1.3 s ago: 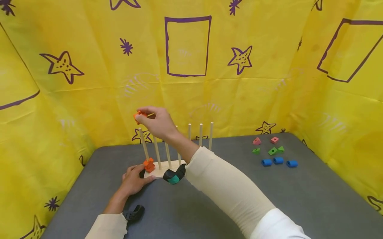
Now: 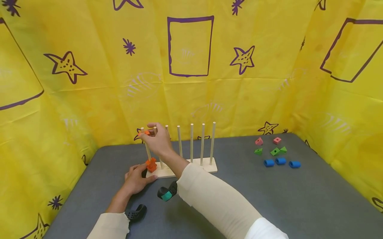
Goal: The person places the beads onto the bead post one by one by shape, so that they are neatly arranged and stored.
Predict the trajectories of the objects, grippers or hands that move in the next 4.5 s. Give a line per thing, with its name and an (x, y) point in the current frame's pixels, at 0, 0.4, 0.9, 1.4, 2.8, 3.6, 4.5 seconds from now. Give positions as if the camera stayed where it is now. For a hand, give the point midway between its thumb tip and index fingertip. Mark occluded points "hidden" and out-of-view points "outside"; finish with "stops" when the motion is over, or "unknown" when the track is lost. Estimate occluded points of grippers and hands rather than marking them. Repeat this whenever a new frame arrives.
orange star-shaped bead: (144, 133) (146, 141) (149, 153) (149, 156) stops
right hand: (138, 130) (140, 139) (143, 150) (144, 152) (187, 144) (248, 142) (267, 152)

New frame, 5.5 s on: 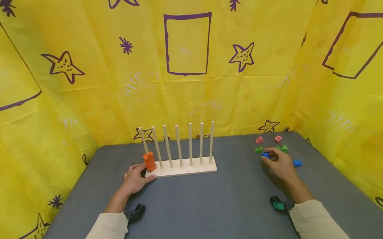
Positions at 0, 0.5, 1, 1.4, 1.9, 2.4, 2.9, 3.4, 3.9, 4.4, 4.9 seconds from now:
blue cylindrical bead: (266, 156) (257, 142) (243, 129) (218, 121) (186, 114) (167, 117) (163, 120) (164, 125) (165, 130) (167, 141) (169, 152)
right hand: (263, 155) (254, 141) (241, 129) (215, 120) (181, 113) (160, 116) (157, 120) (158, 124) (161, 128) (162, 142) (164, 153)

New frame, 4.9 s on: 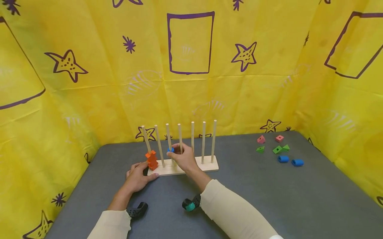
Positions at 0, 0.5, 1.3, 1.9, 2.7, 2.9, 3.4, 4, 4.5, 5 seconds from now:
blue cylindrical bead: (171, 151) (172, 158) (173, 164) stops
blue cylindrical bead: (283, 159) (283, 159) (283, 159) (283, 159) (283, 159) (283, 159) (283, 159) (282, 158) (282, 158) (276, 149)
right hand: (166, 151) (168, 160) (176, 154) (192, 151) (241, 143) (251, 140) (271, 139) (277, 150) (275, 157) (270, 146)

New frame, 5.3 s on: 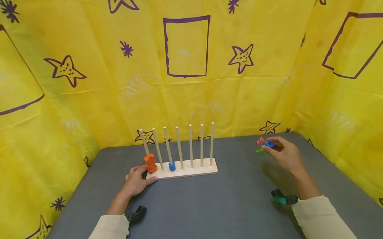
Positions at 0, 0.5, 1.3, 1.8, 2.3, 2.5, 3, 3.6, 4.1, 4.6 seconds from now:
blue cylindrical bead: (269, 145) (259, 133) (227, 118) (201, 114) (175, 116) (168, 118) (164, 124) (165, 131) (166, 140) (169, 152)
right hand: (264, 145) (255, 131) (225, 116) (197, 113) (169, 115) (162, 117) (157, 124) (160, 128) (161, 142) (164, 152)

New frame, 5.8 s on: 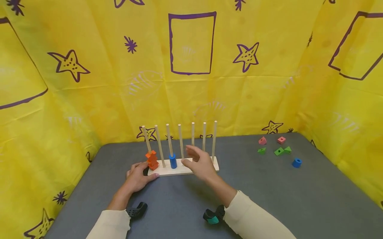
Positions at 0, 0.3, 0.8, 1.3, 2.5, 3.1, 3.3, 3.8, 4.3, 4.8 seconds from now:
blue cylindrical bead: (297, 163) (297, 163) (297, 163) (297, 163) (297, 163) (301, 163) (297, 159) (284, 147) (269, 140) (238, 133)
right hand: (182, 153) (199, 151) (225, 150) (252, 150) (301, 155) (295, 160) (292, 154) (277, 146) (261, 140) (232, 132)

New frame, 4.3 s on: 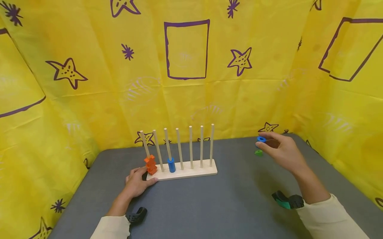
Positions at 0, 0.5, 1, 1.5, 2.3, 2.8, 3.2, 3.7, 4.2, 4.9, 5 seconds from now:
blue cylindrical bead: (262, 139) (233, 133) (201, 125) (177, 118) (165, 130) (167, 138) (168, 148) (170, 155) stops
right hand: (256, 140) (228, 134) (196, 127) (170, 118) (160, 128) (163, 135) (164, 145) (165, 151) (169, 151) (179, 148) (181, 148)

